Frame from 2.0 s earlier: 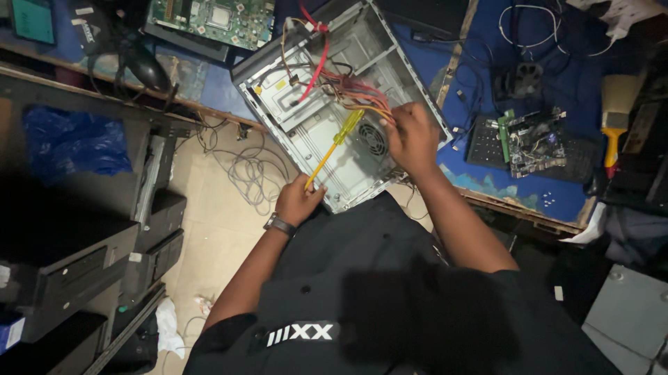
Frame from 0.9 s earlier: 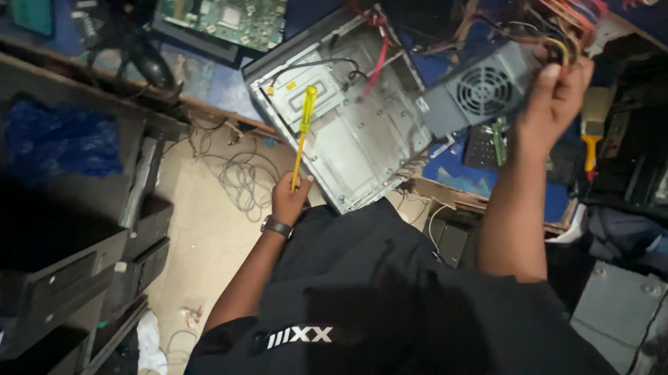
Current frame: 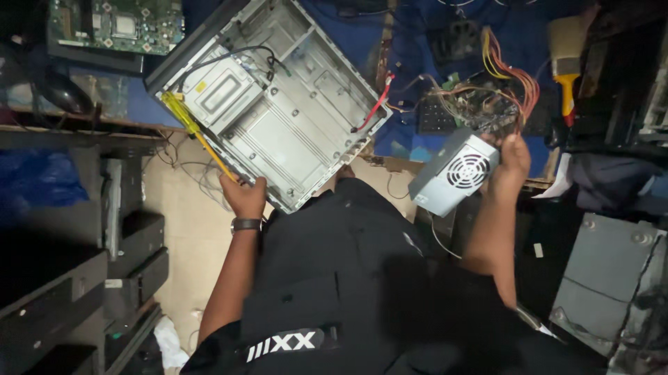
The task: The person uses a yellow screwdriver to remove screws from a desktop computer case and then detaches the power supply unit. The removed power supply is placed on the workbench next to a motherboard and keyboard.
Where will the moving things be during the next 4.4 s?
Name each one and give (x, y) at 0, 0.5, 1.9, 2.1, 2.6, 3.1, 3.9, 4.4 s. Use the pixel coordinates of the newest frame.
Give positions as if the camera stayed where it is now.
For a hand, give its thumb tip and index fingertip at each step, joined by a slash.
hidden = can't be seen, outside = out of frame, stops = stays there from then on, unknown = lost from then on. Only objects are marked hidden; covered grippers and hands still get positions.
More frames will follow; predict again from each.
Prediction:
grey power supply unit with wires: (455, 173) (458, 155) (381, 133) stops
yellow screwdriver: (198, 135) (189, 148) (158, 156) (153, 155) (150, 138) (150, 114) (143, 121) (130, 115)
open desktop computer case: (271, 104) (273, 117) (259, 130) (258, 129) (260, 125) (264, 113) (264, 96) (256, 101)
left hand: (260, 177)/(239, 175) (254, 190)/(231, 189) (214, 198)/(197, 195) (207, 196)/(187, 190) (200, 186)/(182, 182) (192, 168)/(175, 160) (194, 170)/(171, 165) (171, 168)/(151, 163)
right hand: (515, 135)/(501, 128) (501, 109)/(490, 110) (324, 146)/(333, 112) (327, 142)/(325, 114) (333, 145)/(329, 119) (327, 141)/(328, 116) (329, 134)/(332, 109) (308, 146)/(321, 125)

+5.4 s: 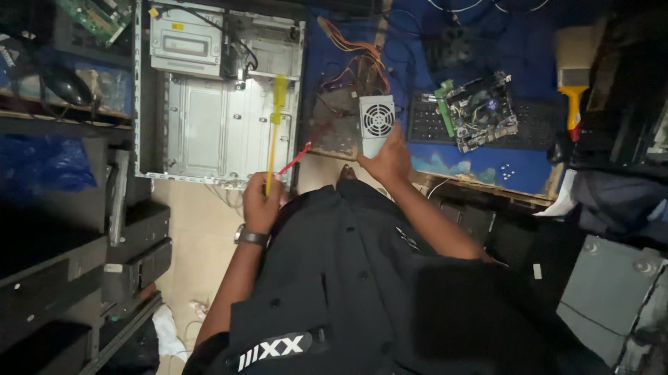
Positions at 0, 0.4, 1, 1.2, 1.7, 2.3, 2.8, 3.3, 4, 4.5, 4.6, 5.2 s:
grey power supply unit with wires: (377, 125) (397, 134) (399, 147) (401, 147) (407, 142) (407, 142) (407, 142) (407, 142) (402, 148) (414, 141) (415, 136) (424, 143)
yellow screwdriver: (274, 133) (337, 140) (337, 130) (357, 136) (470, 160) (488, 186) (465, 184) (462, 193) (485, 211) (483, 217) (484, 217) (568, 208)
open desktop computer case: (219, 92) (252, 99) stops
red SATA cable: (295, 159) (295, 159) (295, 159) (295, 159) (295, 159) (309, 160) (291, 99) hidden hidden hidden hidden hidden
left hand: (278, 179)/(276, 182) (330, 183)/(320, 177) (331, 170)/(321, 171) (343, 177)/(333, 177) (408, 187)/(409, 176) (309, 172)/(306, 159) (266, 147)/(262, 139) outside (389, 148)/(412, 115) (404, 154)/(417, 116) (406, 153)/(418, 114) (436, 169)/(457, 138)
right hand: (358, 154)/(399, 124) (406, 168)/(422, 123) (423, 176)/(422, 129) (427, 174)/(422, 130) (478, 150)/(461, 147) (518, 175)/(506, 176) (487, 172)/(477, 172) (481, 183)/(470, 181) (502, 206)/(494, 203) (502, 216)/(494, 212) (505, 216)/(498, 211) (561, 210)/(588, 207)

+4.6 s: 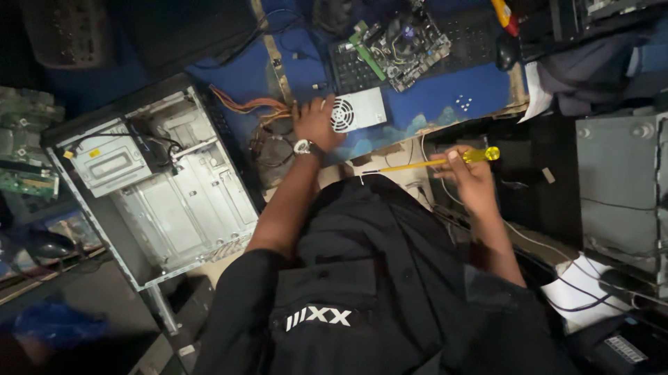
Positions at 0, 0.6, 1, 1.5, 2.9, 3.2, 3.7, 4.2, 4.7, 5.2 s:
yellow screwdriver: (436, 162) (485, 128) (418, 94) (383, 72) (390, 84) (401, 77) (376, 88) (404, 80) (377, 67) (381, 64)
left hand: (341, 136)/(331, 96) (365, 143)/(367, 104) (385, 123)/(387, 109) (363, 99)/(366, 87) (343, 140)/(333, 101) (342, 141)/(334, 101) (358, 124)/(351, 84) (373, 96)/(381, 78) (375, 88)/(376, 79) (375, 88)/(375, 81)
right hand: (454, 153)/(447, 150) (480, 132)/(502, 118) (415, 111)/(434, 73) (371, 87)/(386, 57) (395, 75)/(387, 86) (409, 62)/(398, 78) (369, 101)/(386, 113) (383, 78)/(401, 67) (377, 34)/(379, 72) (378, 36)/(388, 70)

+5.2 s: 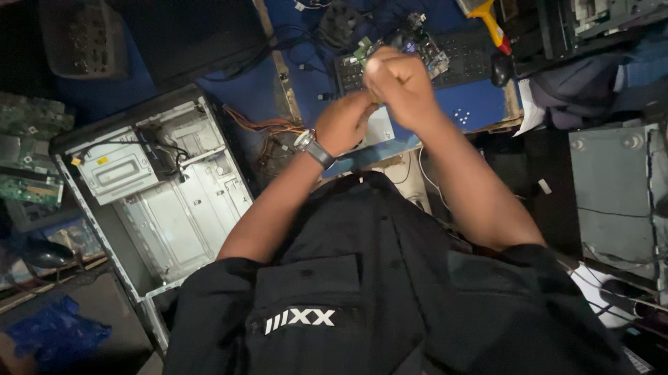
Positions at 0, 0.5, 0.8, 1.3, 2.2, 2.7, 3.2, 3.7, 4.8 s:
yellow screwdriver: (380, 87) (382, 96) (378, 97) (386, 100) (371, 102) (385, 126) (351, 156) (337, 159) (378, 113)
left hand: (374, 110)/(375, 103) (378, 113)/(379, 103) (381, 110)/(375, 97) (381, 110)/(379, 99) (383, 110)/(378, 98) (412, 127)/(410, 122) (380, 152)/(371, 146) (367, 155)/(360, 151) (372, 129)/(375, 113)
right hand: (376, 63)/(386, 93) (387, 74)/(394, 100) (372, 73)/(387, 81) (407, 110)/(394, 88) (420, 119)/(421, 102) (421, 123)/(406, 136) (451, 126)/(448, 124) (492, 108)/(497, 106) (390, 119)/(385, 88)

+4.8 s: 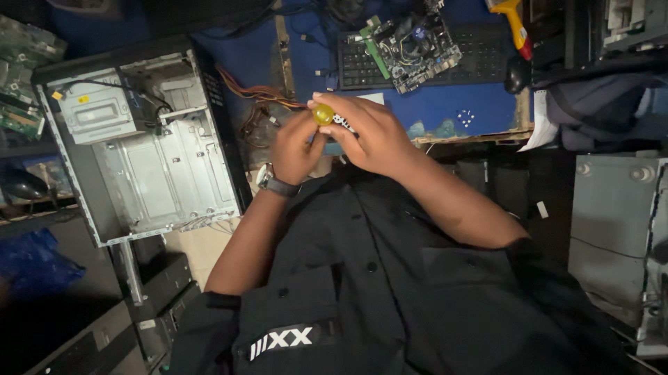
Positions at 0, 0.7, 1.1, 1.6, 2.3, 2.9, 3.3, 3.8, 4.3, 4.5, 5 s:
yellow screwdriver: (324, 116) (327, 130) (327, 135) (324, 140) (314, 136) (334, 139) (354, 144) (327, 159) hidden hidden hidden
left hand: (325, 130)/(327, 113) (327, 144)/(319, 110) (309, 129)/(313, 106) (324, 157)/(325, 140) (327, 148)/(325, 140) (340, 155)/(342, 133) (346, 152)/(347, 128) (332, 161)/(330, 152) (322, 155)/(319, 148) (325, 154)/(318, 145) (320, 149)/(319, 143)
right hand: (328, 126)/(320, 93) (317, 133)/(314, 132) (324, 139)/(327, 148) (305, 151)/(323, 162) (302, 125)/(334, 145) (321, 138)/(345, 157) (330, 157)/(338, 145) (308, 172)/(328, 153) (316, 177)/(289, 161) (317, 163)/(312, 139) (310, 161)/(302, 134)

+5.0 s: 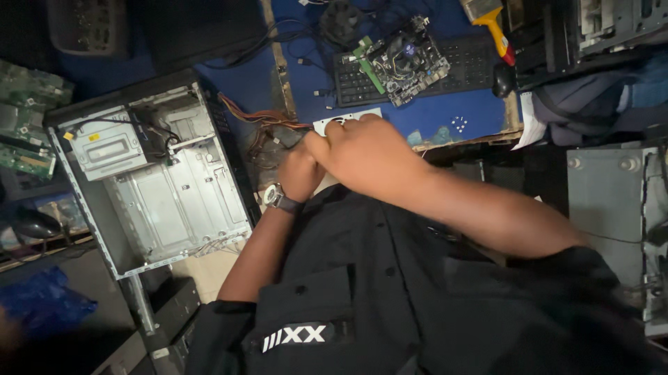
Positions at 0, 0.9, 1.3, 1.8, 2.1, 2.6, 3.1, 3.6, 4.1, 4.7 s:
yellow screwdriver: hidden (323, 157) (324, 161) (313, 163) (298, 174) (265, 184) (268, 183) (274, 178) (281, 166) (355, 122)
left hand: (327, 157)/(327, 151) (327, 161)/(323, 148) (328, 162)/(329, 149) (335, 157)/(326, 151) (338, 161)/(326, 155) (309, 166)/(299, 166) (311, 169)/(301, 169) (324, 168)/(313, 165) (330, 159)/(323, 155) (358, 142)/(361, 127)
right hand: (327, 166)/(318, 140) (328, 172)/(309, 131) (329, 166)/(299, 133) (367, 139)/(361, 119) (358, 149)/(354, 151) (337, 155)/(340, 147) (341, 146)/(342, 143) (452, 123)/(453, 124) (475, 108)/(474, 106) (360, 135)/(355, 100)

